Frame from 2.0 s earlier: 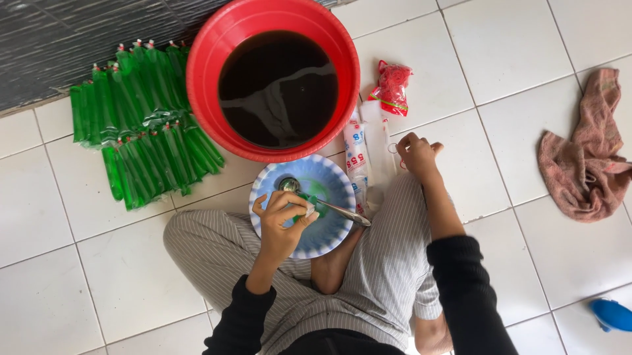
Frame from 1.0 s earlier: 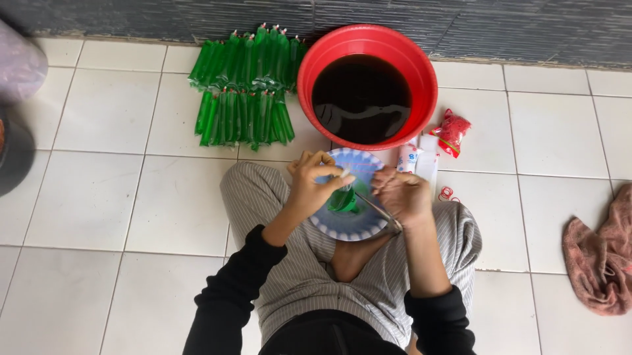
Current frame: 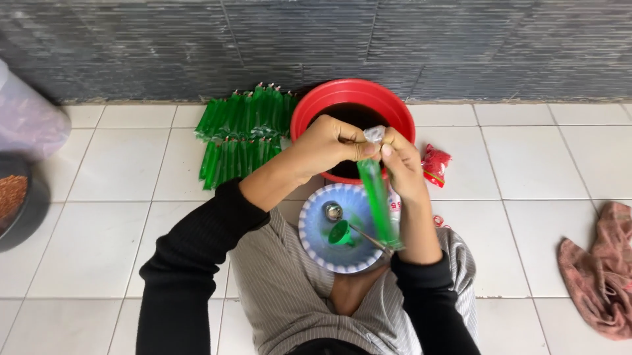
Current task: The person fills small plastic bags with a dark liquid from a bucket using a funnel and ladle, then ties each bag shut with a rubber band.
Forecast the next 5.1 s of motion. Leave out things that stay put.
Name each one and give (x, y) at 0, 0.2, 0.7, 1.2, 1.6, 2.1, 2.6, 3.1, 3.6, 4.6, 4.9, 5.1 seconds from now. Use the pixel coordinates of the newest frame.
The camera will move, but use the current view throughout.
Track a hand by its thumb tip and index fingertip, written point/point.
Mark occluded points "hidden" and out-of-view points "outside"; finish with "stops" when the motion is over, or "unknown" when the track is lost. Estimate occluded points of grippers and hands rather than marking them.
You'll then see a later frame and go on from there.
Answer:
green-filled plastic tube bag: (375, 194) (360, 160) (381, 183) (339, 131) (376, 143) (357, 172) (353, 184) (330, 202) (334, 215) (342, 205) (344, 175) (328, 196)
red rubber band: (411, 159) (406, 135) hidden hidden hidden hidden hidden hidden hidden hidden hidden hidden
left hand: (385, 150)/(373, 159) (402, 130)/(391, 142) (447, 155)/(437, 151) (417, 151)/(407, 152) (394, 151)/(386, 149) (363, 158)/(363, 160) (332, 164)/(335, 164) (333, 184)/(330, 186) (328, 190)/(330, 198) (347, 186)/(342, 185) (348, 186)/(346, 185) (347, 183)/(347, 183)
right hand: (381, 147)/(376, 158) (442, 128)/(435, 146) (459, 149)/(453, 162) (400, 184)/(386, 191) (414, 168)/(402, 178) (356, 186)/(350, 179) (334, 193)/(329, 189) (326, 198)/(328, 200) (337, 209)/(339, 220) (341, 198)/(342, 200) (351, 200)/(356, 196) (361, 192)/(359, 188)

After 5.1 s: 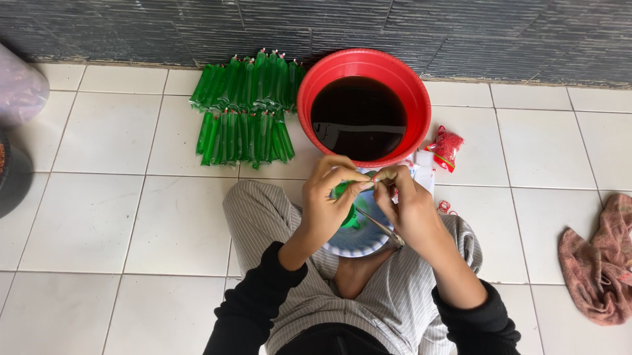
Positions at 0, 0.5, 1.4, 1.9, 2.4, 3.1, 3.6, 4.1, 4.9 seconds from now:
green-filled plastic tube bag: (343, 190) (354, 207) (350, 202) (345, 202) (352, 208) (331, 185) (283, 140) (284, 130) (292, 138)
red rubber band: hidden hidden (361, 168) (354, 173) (353, 181) hidden hidden hidden hidden
left hand: (366, 178)/(366, 178) (369, 181)/(369, 177) (358, 174)/(366, 181) (356, 169)/(336, 149) (359, 175)/(345, 154) (330, 202)/(334, 185) (280, 165)/(274, 147) (282, 154)/(279, 137) (314, 166)/(315, 156)
right hand: (378, 186)/(376, 181) (370, 188)/(373, 183) (362, 185)/(387, 161) (374, 182)/(365, 171) (358, 183)/(346, 168) (339, 142)/(333, 144) (282, 155)/(286, 145) (289, 147)/(291, 137) (335, 178)/(336, 165)

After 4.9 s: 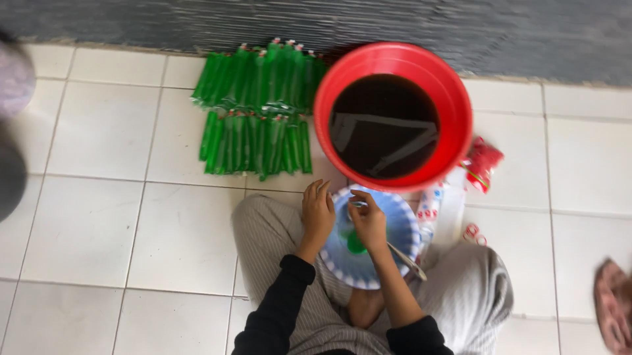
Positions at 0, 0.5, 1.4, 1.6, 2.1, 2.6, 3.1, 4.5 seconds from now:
clear plastic tube bag: hidden (446, 214) (442, 221) (421, 213) (340, 231) (369, 250) (375, 252) hidden
green plastic funnel: (355, 241) (355, 241) (355, 241) (355, 241) (360, 241) (435, 237) (413, 246) (336, 207)
small metal ladle: (393, 249) (393, 249) (393, 249) (393, 249) (393, 249) (393, 249) (393, 249) (412, 170)
left hand: (327, 194)/(329, 182) (439, 233)/(446, 225) (454, 217)/(449, 213) (427, 213)/(428, 209) (350, 234)/(348, 231) (385, 260)/(377, 249) (404, 267)/(389, 244) (334, 218)/(329, 199)
right hand: (351, 207)/(352, 192) (441, 232)/(457, 227) (446, 229)/(448, 230) (438, 233)/(452, 229) (369, 257)/(367, 253) (453, 278)/(453, 278) (427, 289)/(425, 289) (428, 191)/(426, 185)

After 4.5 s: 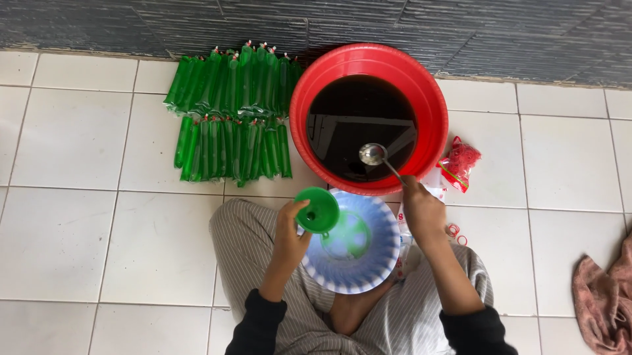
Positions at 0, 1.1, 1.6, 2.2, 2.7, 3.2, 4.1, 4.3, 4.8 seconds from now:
clear plastic tube bag: hidden hidden (356, 232) hidden hidden hidden (351, 242) (346, 247) hidden
green plastic funnel: (316, 210) (351, 205) (362, 217) (351, 217) (331, 197) (337, 212) (365, 243) (364, 242) (350, 212)
small metal ladle: (392, 170) (397, 196) (406, 236) (411, 179) (378, 176) (401, 178) (425, 240) (418, 241) (416, 180)
left hand: (313, 221)/(306, 202) (346, 216)/(342, 185) (354, 219)/(344, 193) (348, 217)/(337, 184) (329, 202)/(320, 171) (336, 215)/(329, 183) (358, 243)/(355, 202) (354, 238)/(353, 196) (351, 217)/(339, 176)
right hand: (407, 190)/(405, 185) (416, 207)/(412, 202) (432, 261)/(428, 252) (427, 204)/(429, 199) (389, 184)/(384, 181) (415, 183)/(412, 181) (452, 264)/(457, 262) (451, 267)/(455, 270) (433, 197)/(437, 196)

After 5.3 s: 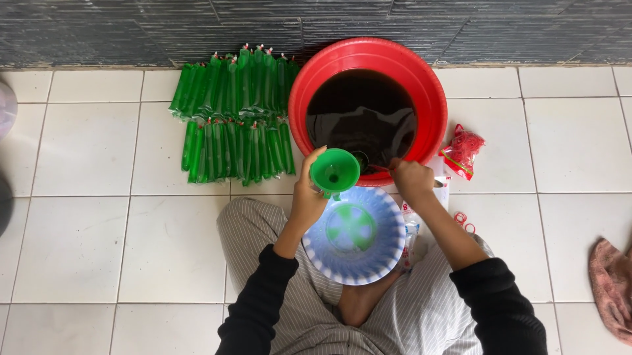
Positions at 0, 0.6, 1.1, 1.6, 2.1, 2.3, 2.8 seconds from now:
green plastic funnel: (335, 172) (333, 191) (360, 208) (357, 196) (337, 178) (337, 175) (333, 189)
small metal ladle: (384, 169) (411, 169) (412, 221) (438, 180) (389, 158) (382, 166) (401, 171)
left hand: (340, 178)/(323, 142) (331, 202)/(316, 169) (362, 216)/(345, 178) (357, 208)/(343, 168) (340, 187)/(324, 151) (342, 186)/(325, 149) (338, 197)/(323, 161)
right hand: (393, 174)/(393, 171) (431, 175)/(430, 171) (434, 235)/(438, 234) (460, 207)/(465, 208) (405, 174)/(401, 168) (398, 175)/(394, 171) (418, 175)/(415, 172)

